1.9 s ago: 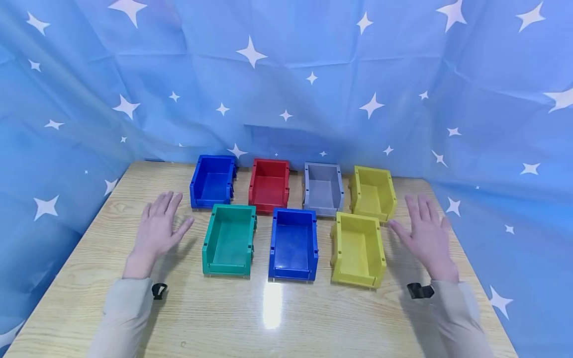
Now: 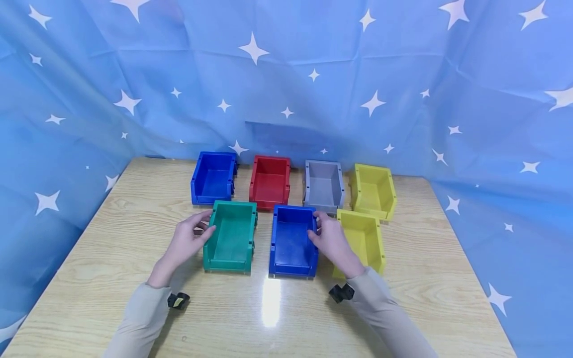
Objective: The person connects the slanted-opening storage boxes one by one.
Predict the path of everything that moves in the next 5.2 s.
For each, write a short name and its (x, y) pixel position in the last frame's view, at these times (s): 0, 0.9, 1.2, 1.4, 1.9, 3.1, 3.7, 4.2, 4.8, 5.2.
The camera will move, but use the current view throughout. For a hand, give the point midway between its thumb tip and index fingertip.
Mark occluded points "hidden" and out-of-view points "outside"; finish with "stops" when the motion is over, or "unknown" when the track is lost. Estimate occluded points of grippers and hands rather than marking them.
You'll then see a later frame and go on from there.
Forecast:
blue plastic storage box: (294, 241) (291, 230) (285, 229) (283, 229) (280, 227) (278, 229) stops
right hand: (318, 223) (318, 209) (312, 207) (309, 206) (308, 206) (308, 208) (307, 211) (306, 212) (309, 206) (270, 208)

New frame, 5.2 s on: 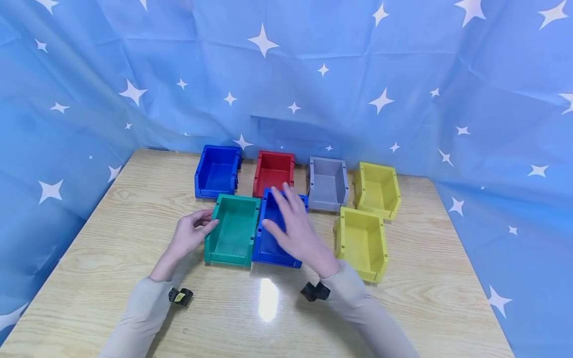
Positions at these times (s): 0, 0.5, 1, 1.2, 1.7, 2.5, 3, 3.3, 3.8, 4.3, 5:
right hand: (275, 204) (243, 209) (236, 219) (236, 224) (240, 222) (280, 211) (308, 212) (328, 215) (365, 222) (389, 230) (391, 239)

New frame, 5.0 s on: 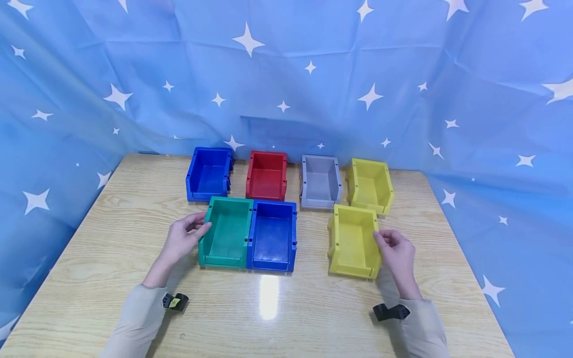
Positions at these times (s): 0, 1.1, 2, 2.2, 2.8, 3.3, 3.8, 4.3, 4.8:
yellow plastic storage box: (355, 241) (354, 239) (334, 232) (329, 231) (324, 230) stops
right hand: (385, 235) (386, 235) (365, 224) (359, 223) (354, 221) (354, 221) (353, 222) (352, 222) (309, 209)

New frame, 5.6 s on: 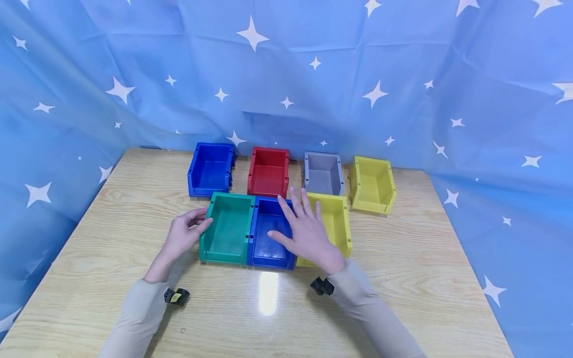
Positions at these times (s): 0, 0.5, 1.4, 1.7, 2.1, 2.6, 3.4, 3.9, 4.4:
right hand: (281, 215) (277, 223) (323, 196) (353, 189) (383, 185) (399, 180) stops

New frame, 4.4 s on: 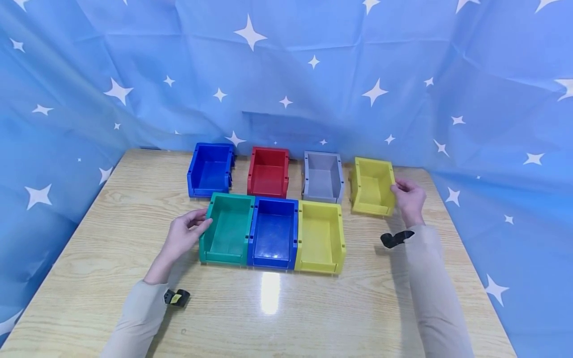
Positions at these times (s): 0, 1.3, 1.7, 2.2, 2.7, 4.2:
yellow plastic storage box: (373, 186) (386, 202) (385, 218) (379, 232) (375, 233) (372, 235)
right hand: (402, 183) (420, 199) (421, 212) (415, 225) (411, 227) (402, 221)

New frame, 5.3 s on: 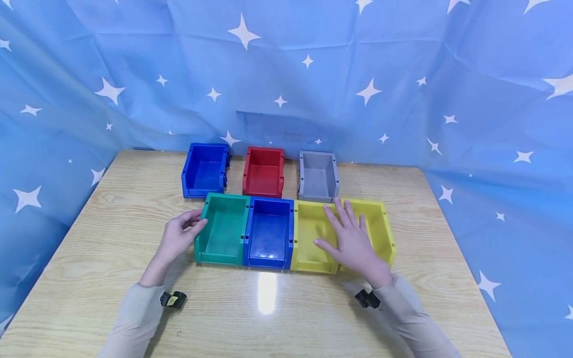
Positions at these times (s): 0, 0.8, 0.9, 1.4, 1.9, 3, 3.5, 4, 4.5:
right hand: (327, 224) (324, 227) (324, 227) (328, 228) (342, 210) (352, 153) (346, 154) (343, 168) (341, 169)

